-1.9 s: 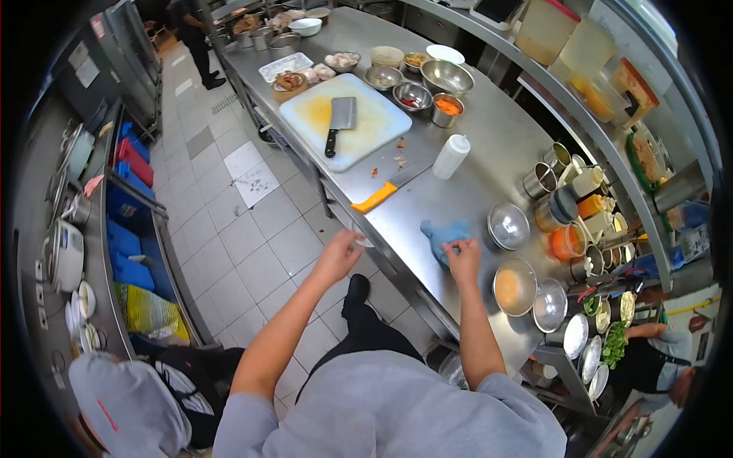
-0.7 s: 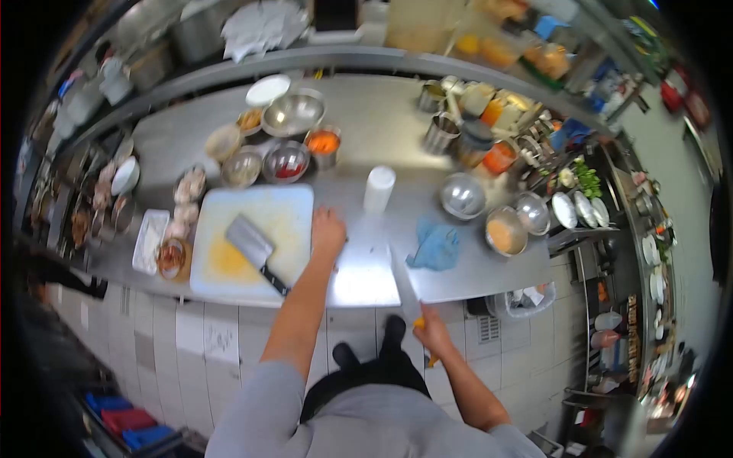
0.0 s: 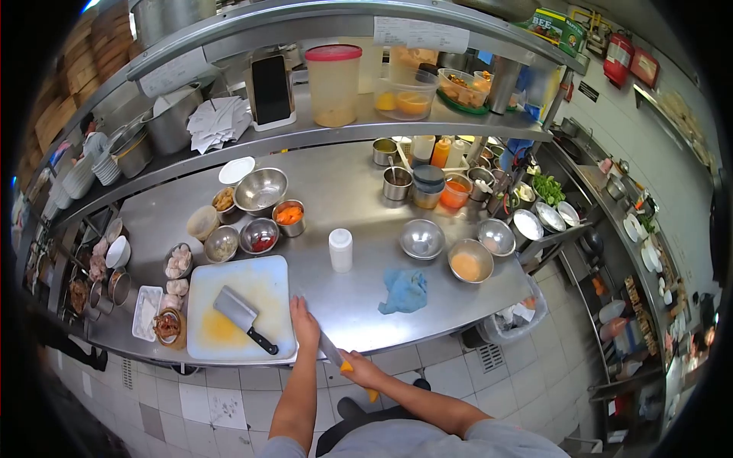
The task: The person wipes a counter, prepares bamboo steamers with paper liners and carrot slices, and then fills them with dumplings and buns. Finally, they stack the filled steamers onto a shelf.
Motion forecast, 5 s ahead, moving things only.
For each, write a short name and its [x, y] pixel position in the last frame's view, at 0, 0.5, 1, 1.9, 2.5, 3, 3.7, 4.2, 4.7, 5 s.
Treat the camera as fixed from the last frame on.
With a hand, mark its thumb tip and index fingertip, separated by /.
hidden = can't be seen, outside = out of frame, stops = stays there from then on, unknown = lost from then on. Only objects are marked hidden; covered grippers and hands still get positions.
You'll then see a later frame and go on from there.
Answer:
yellow-handled knife: [336, 355] [479, 347] [604, 324] [429, 357] [424, 372] [508, 392] [558, 379] [574, 358] [556, 388] [502, 395]
blue cloth: [404, 291] [404, 291] [404, 291] [404, 291] [404, 291] [429, 309] [545, 303] [571, 326] [532, 387] [386, 349]
left hand: [306, 312]/[302, 299] [443, 296]/[444, 280] [570, 255]/[573, 251] [326, 326]/[315, 313] [393, 342]/[391, 323] [444, 315]/[436, 293] [548, 303]/[554, 297] [575, 328]/[580, 321] [539, 395]/[549, 379] [397, 357]/[394, 339]
right hand: [342, 372]/[340, 349] [468, 363]/[467, 339] [586, 346]/[592, 329] [445, 377]/[437, 354] [429, 395]/[432, 371] [491, 421]/[502, 408] [550, 403]/[555, 394] [570, 368]/[570, 362] [556, 400]/[556, 389] [524, 417]/[527, 408]

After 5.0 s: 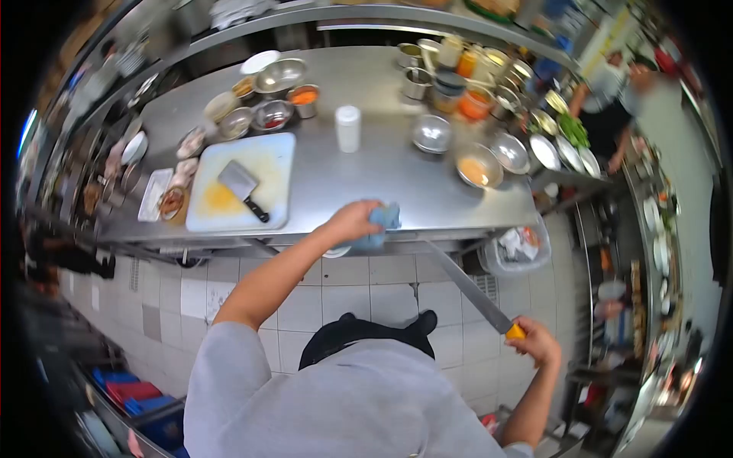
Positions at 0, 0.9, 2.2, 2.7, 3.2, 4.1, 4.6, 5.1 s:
yellow-handled knife: [487, 307] [338, 181] [313, 178] stops
blue cloth: [376, 226] [323, 240] [210, 194] [211, 194] [207, 186] [274, 155] [311, 192] [218, 289]
black-handled cleaver: [242, 185] [242, 185] [242, 185] [242, 185] [247, 182] [359, 188] [294, 192] [250, 279]
white squeeze bottle: [347, 128] [347, 128] [332, 123] [407, 105] [417, 93] stops
left hand: [383, 231]/[384, 213] [319, 253]/[319, 238] [209, 204]/[204, 190] [209, 206]/[206, 190] [202, 189]/[197, 180] [271, 169]/[276, 161] [309, 211]/[310, 191] [201, 260]/[216, 250]
right hand: [505, 343]/[510, 333] [347, 200]/[349, 186] [313, 122]/[340, 109] [390, 114]/[406, 112] [255, 207]/[254, 190] [360, 211]/[362, 207] [310, 245]/[316, 236] [273, 298]/[272, 293]

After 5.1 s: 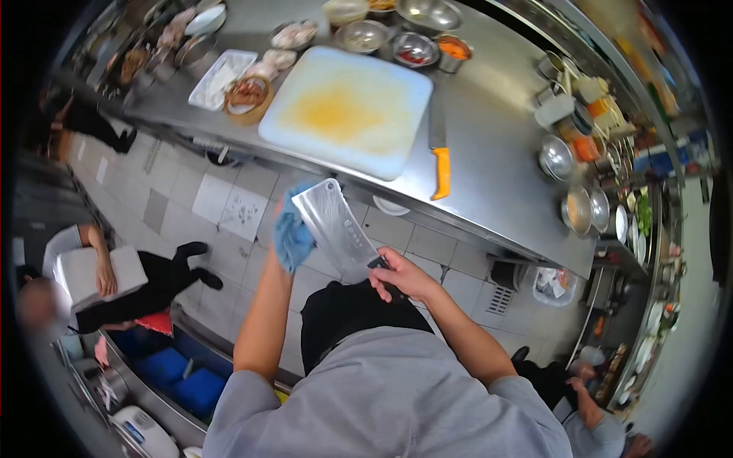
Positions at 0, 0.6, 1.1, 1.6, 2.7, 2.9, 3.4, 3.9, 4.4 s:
blue cloth: [293, 232] [296, 310] [320, 281] [437, 206] [527, 199] [510, 171] stops
black-handled cleaver: [338, 231] [394, 202] hidden hidden hidden hidden hidden hidden hidden
left hand: [288, 192]/[312, 185] [279, 293]/[294, 288] [302, 264]/[326, 263] [457, 194]/[451, 191] [483, 176]/[502, 168] [412, 135]/[427, 128] [244, 149]/[250, 137] [203, 107]/[203, 101] [194, 60]/[194, 56]
right hand: [373, 271]/[371, 263] [384, 213]/[391, 213] [400, 178]/[403, 177] [430, 249]/[424, 251] [548, 185]/[556, 194] [516, 192]/[538, 187] [524, 154]/[535, 143] [286, 95]/[289, 93] [291, 60]/[297, 55]

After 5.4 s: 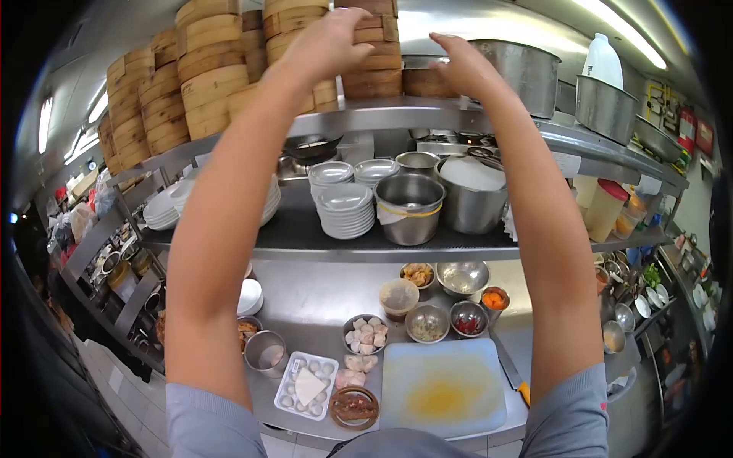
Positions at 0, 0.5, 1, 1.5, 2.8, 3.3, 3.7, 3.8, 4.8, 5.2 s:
bamboo steamer basket: [428, 78] [426, 86] [496, 142] [486, 370] [533, 344] [531, 344] [531, 344] [531, 344] [531, 344] [538, 349]
bamboo steamer basket: hidden hidden hidden [445, 399] [543, 374] [543, 374] [543, 374] [543, 374] [544, 373] [544, 382]
left hand: [371, 44]/[367, 15] [385, 9]/outside [407, 27]/outside [424, 419]/[430, 404] [515, 407]/[524, 397] [447, 140]/[442, 118] [377, 165]/[371, 147] [371, 170]/[362, 149] [289, 241]/[266, 206] [487, 399]/[457, 358]
right hand: [431, 59]/[433, 36] [420, 84]/[437, 71] [515, 171]/[529, 149] [477, 384]/[481, 382] [544, 358]/[540, 351] [541, 386]/[538, 383] [558, 412]/[557, 407] [557, 411]/[555, 406] [558, 370]/[556, 354] [543, 368]/[542, 359]

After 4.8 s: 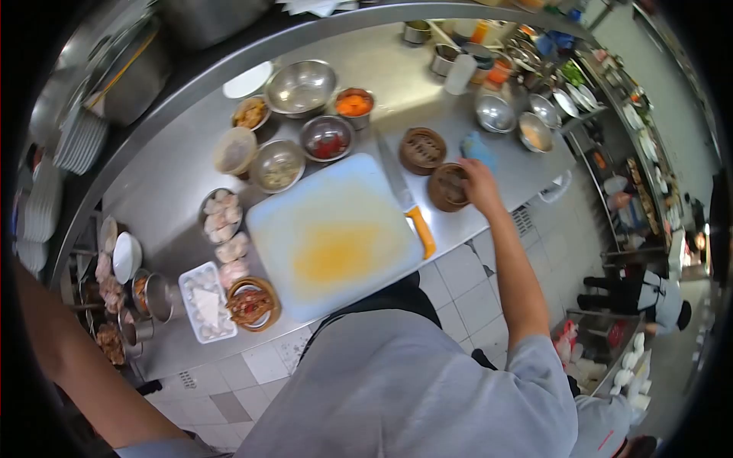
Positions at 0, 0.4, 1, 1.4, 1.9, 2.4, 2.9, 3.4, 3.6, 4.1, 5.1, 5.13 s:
bamboo steamer basket: [421, 150] [432, 154] [468, 133] [463, 140] [460, 146] stops
bamboo steamer basket: [450, 187] [456, 195] [484, 173] [482, 180] stops
bamboo steamer basket: hidden [328, 236] [435, 150] [421, 154] stops
bamboo steamer basket: hidden [261, 221] [424, 142] [445, 196] stops
left hand: [74, 207]/[49, 195] [320, 306]/[220, 268] [442, 173]/[433, 156] [461, 229]/[457, 211] [473, 179]/[467, 159] unknown
right hand: [470, 181]/[460, 160] [450, 178]/[444, 167] [483, 157]/[480, 146] [478, 165]/[472, 153] [499, 168]/[497, 157] [514, 191]/[510, 184] [511, 206]/[513, 195] [504, 188]/[501, 178] [478, 186]/[475, 177] [452, 204]/[447, 193] [472, 252]/[469, 243] [472, 250]/[469, 241]

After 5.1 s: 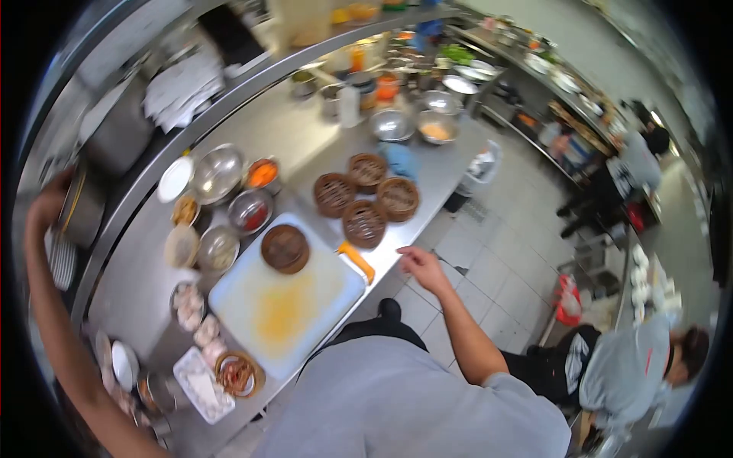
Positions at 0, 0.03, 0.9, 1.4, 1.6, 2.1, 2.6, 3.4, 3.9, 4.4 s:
stack of perforated round liners: hidden hidden [30, 237] [300, 294] [308, 305] [307, 300] [327, 278] [356, 247] [375, 245] [369, 260]
perforated round liner: hidden hidden hidden hidden [301, 279] [283, 248] stops
perforated round liner: hidden hidden hidden hidden hidden hidden [333, 211] [334, 189] stops
right hand: [402, 260]/[397, 253] [402, 258]/[397, 252] [377, 250]/[369, 243] [294, 286]/[294, 282] [291, 271]/[297, 270] [292, 256]/[308, 250] [337, 195]/[340, 194] [377, 156]/[380, 150] [397, 175]/[400, 166] [377, 226]/[372, 213]

